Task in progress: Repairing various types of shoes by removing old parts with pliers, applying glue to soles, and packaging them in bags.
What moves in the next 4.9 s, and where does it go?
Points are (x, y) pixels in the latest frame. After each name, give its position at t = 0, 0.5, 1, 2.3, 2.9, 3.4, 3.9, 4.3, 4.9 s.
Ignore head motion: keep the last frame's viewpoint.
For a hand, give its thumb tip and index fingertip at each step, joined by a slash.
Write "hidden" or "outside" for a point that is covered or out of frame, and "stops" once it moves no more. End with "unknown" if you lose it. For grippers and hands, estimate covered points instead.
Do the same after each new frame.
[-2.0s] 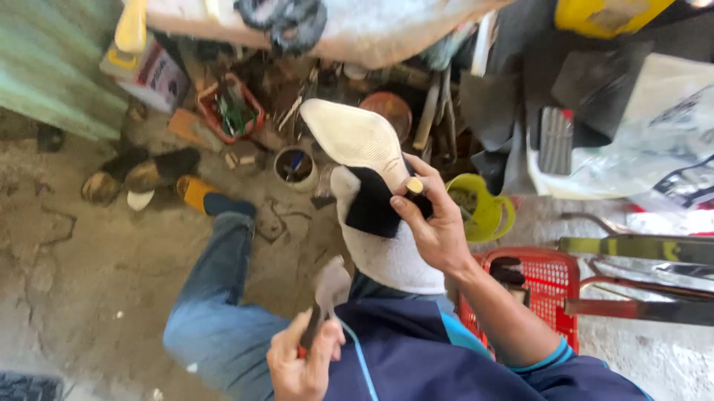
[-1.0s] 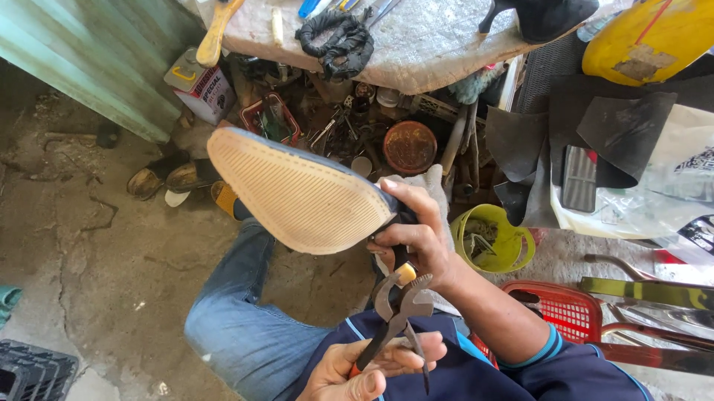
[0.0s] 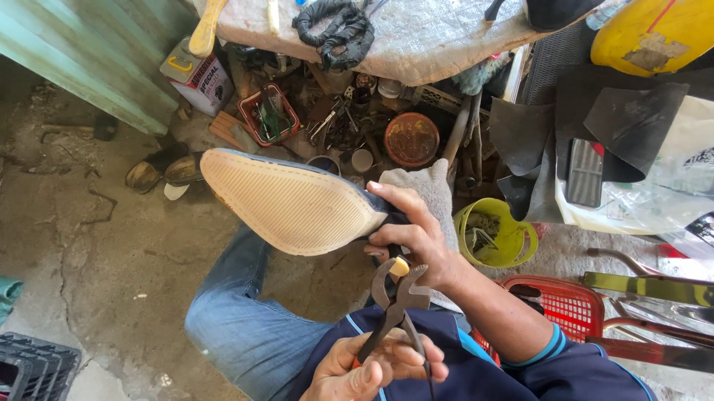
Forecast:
black high-heeled ankle boot with tan sole: (318, 206) (316, 213) (320, 211) (388, 194) (363, 188) (356, 191) (355, 189) (358, 182) (356, 194)
red-handled pliers: (395, 310) (386, 317) (384, 313) (358, 288) (408, 299) (403, 301) (397, 301) (406, 298) (398, 307)
left hand: (376, 362)/(422, 352) (367, 357)/(405, 366) (371, 349)/(406, 364) (380, 314)/(385, 333) (417, 307)/(445, 312) (404, 312)/(409, 335) (396, 311)/(420, 324) (410, 306)/(435, 319) (406, 308)/(408, 335)
right hand: (373, 246)/(376, 238) (386, 253)/(374, 239) (399, 255)/(374, 238) (438, 203)/(432, 204) (417, 222)/(418, 212) (410, 223)/(413, 212) (410, 222)/(410, 210) (408, 222)/(410, 212) (409, 229)/(411, 219)

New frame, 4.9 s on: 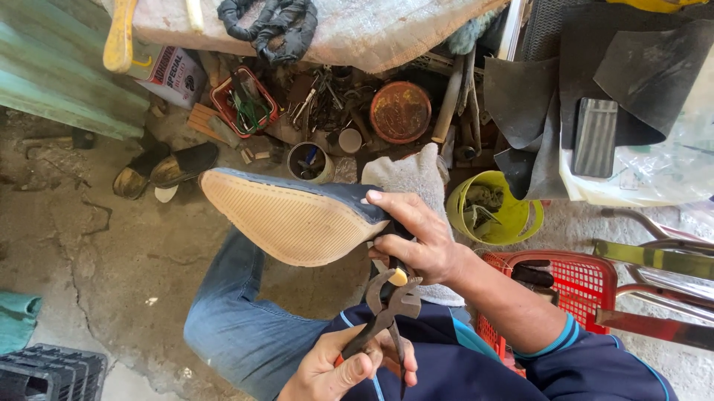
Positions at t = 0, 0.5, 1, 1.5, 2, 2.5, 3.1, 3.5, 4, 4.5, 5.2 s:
black high-heeled ankle boot with tan sole: (315, 218) (317, 210) (341, 196) (341, 204) (330, 210) (332, 201) (273, 270) (267, 309) (276, 305) stops
red-handled pliers: (386, 315) (388, 300) (327, 253) outside (381, 28) stops
small white glue bottle: hidden hidden outside outside outside (37, 52) (184, 364) (206, 400) (229, 396) (229, 394) (236, 382)
left hand: (371, 353)/(380, 372) (369, 347)/(403, 352) (338, 276)/(310, 297) (363, 7)/outside outside (76, 61)/(31, 56) (205, 372)/(161, 359) outside/(189, 393) (249, 397)/(209, 386) (249, 394)/(212, 383) (259, 379)/(225, 370)
right hand: (378, 252)/(379, 240) (373, 245)/(375, 235) (373, 210)/(371, 190) (366, 218)/(368, 203) (355, 221)/(357, 213) (354, 210)/(357, 191) (310, 280)/(309, 261) (312, 321)/(305, 296) (318, 327)/(324, 306) (320, 325)/(317, 302) (327, 318)/(314, 289)

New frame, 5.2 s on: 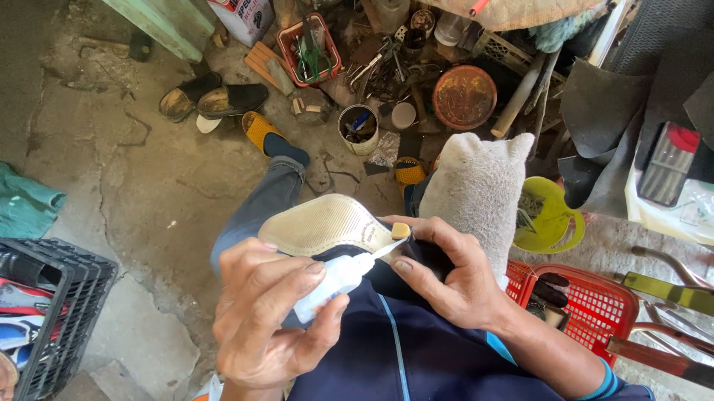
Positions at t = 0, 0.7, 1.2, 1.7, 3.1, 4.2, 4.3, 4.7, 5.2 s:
black high-heeled ankle boot with tan sole: (351, 234) (405, 194) (398, 189) (395, 193) (382, 306) (414, 325) (416, 324) (416, 322) (418, 314)
small white glue bottle: (330, 285) (293, 299) (295, 292) (292, 289) (267, 317) (367, 254) (369, 253) (372, 251) (352, 239)
left hand: (341, 293)/(316, 273) (296, 314)/(275, 285) (308, 301)/(289, 274) (305, 290)/(290, 269) (268, 340)/(242, 291) (366, 272)/(346, 242) (369, 271)/(348, 241) (372, 269)/(352, 238) (346, 250)/(330, 228)
right hand: (398, 259)/(388, 230) (419, 241)/(411, 231) (419, 236)/(410, 230) (415, 240)/(407, 237) (438, 272)/(424, 267) (453, 272)/(427, 280) (455, 270)/(430, 278) (456, 270)/(432, 277) (461, 262)/(434, 268)

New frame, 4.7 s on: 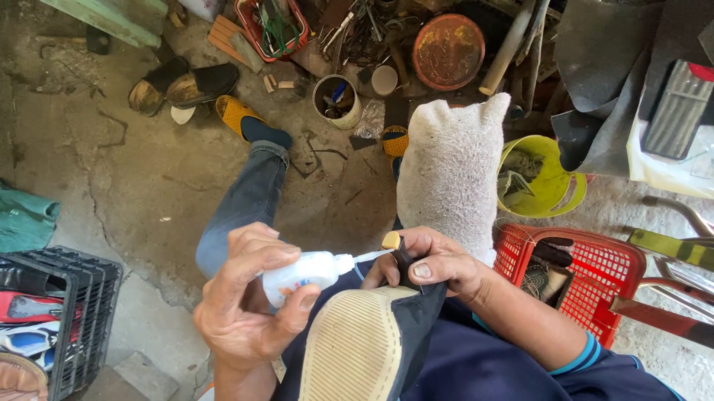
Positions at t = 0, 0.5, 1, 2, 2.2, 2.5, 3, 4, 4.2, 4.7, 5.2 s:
black high-heeled ankle boot with tan sole: (375, 334) (377, 325) (402, 216) (383, 182) (397, 176) (402, 159) (415, 188) (418, 158) (368, 162) (279, 231) (240, 221)
small white glue bottle: (305, 275) (293, 255) (123, 119) hidden hidden hidden hidden outside stops
left hand: (316, 287)/(290, 256) (294, 263)/(277, 240) (114, 124)/(121, 111) outside (71, 23)/(97, 40) (284, 220)/(293, 205) (354, 225)/(354, 213) (285, 90)/(300, 104) (314, 211)/(312, 181) (288, 242)/(292, 218) (266, 236)/(260, 215)
right hand: (415, 275)/(395, 281) (421, 265)/(398, 270) (434, 197)/(421, 200) (417, 169)/(410, 177) (430, 150)/(420, 154) (444, 148)/(428, 145) (462, 184)/(463, 181) (453, 178)/(453, 171) (393, 201)/(397, 190) (369, 175)/(376, 160) (429, 158)/(404, 148)

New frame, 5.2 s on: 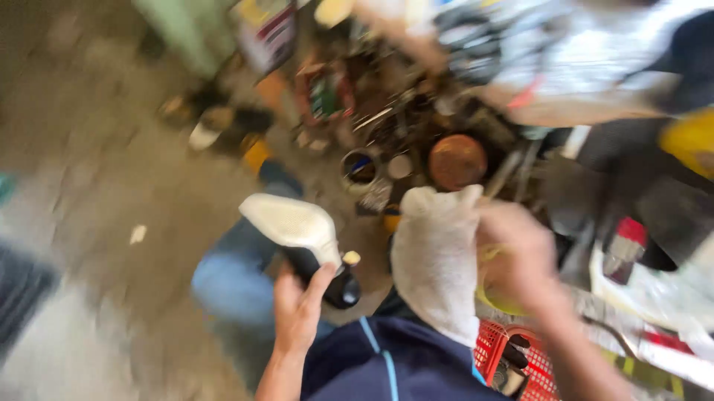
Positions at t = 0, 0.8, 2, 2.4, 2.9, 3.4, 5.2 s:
black high-heeled ankle boot with tan sole: (307, 245) (290, 274) (306, 264) (306, 260) (314, 265) (224, 288) outside
black high-heeled ankle boot: (686, 58) (705, 38) (381, 180) (376, 202) (353, 261) (262, 317) outside
left hand: (331, 264)/(323, 245) (305, 277)/(289, 264) (326, 288)/(304, 256) (313, 274)/(298, 246) (309, 267)/(321, 260) (217, 325)/(226, 280) outside
right hand: (483, 231)/(467, 219) outside (431, 189)/(428, 168) (421, 211)/(411, 198) (387, 270)/(390, 278) (305, 380)/(300, 369) unknown

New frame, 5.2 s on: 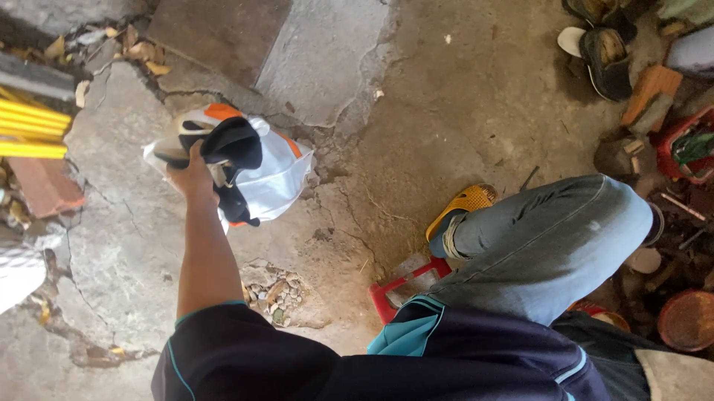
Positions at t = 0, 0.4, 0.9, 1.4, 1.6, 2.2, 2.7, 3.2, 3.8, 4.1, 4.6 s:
black high-heeled ankle boot with tan sole: (212, 184) (220, 198) (221, 207) (221, 207) (221, 207) (221, 207) (221, 207) (205, 204) (196, 194) (200, 199) (208, 203)
black high-heeled ankle boot: (226, 145) (244, 169) (254, 163) (254, 163) (254, 163) (254, 163) (240, 174) (230, 177) (221, 174) (227, 172) (236, 166)
white and orange plastic bag: (251, 169) (251, 169) (251, 169) (251, 169) (251, 169) (251, 169) (251, 169) (234, 172) (237, 169) (232, 171) (231, 168)
left hand: (204, 136)/(178, 155) (220, 165)/(177, 182) (302, 185)/(260, 155) (325, 236)/(291, 217) (323, 253)/(290, 238) (293, 225)/(265, 221) (288, 182)/(243, 184) (239, 197)/(215, 194) (216, 195)/(197, 191) (237, 193)/(215, 187) (256, 186)/(232, 180)

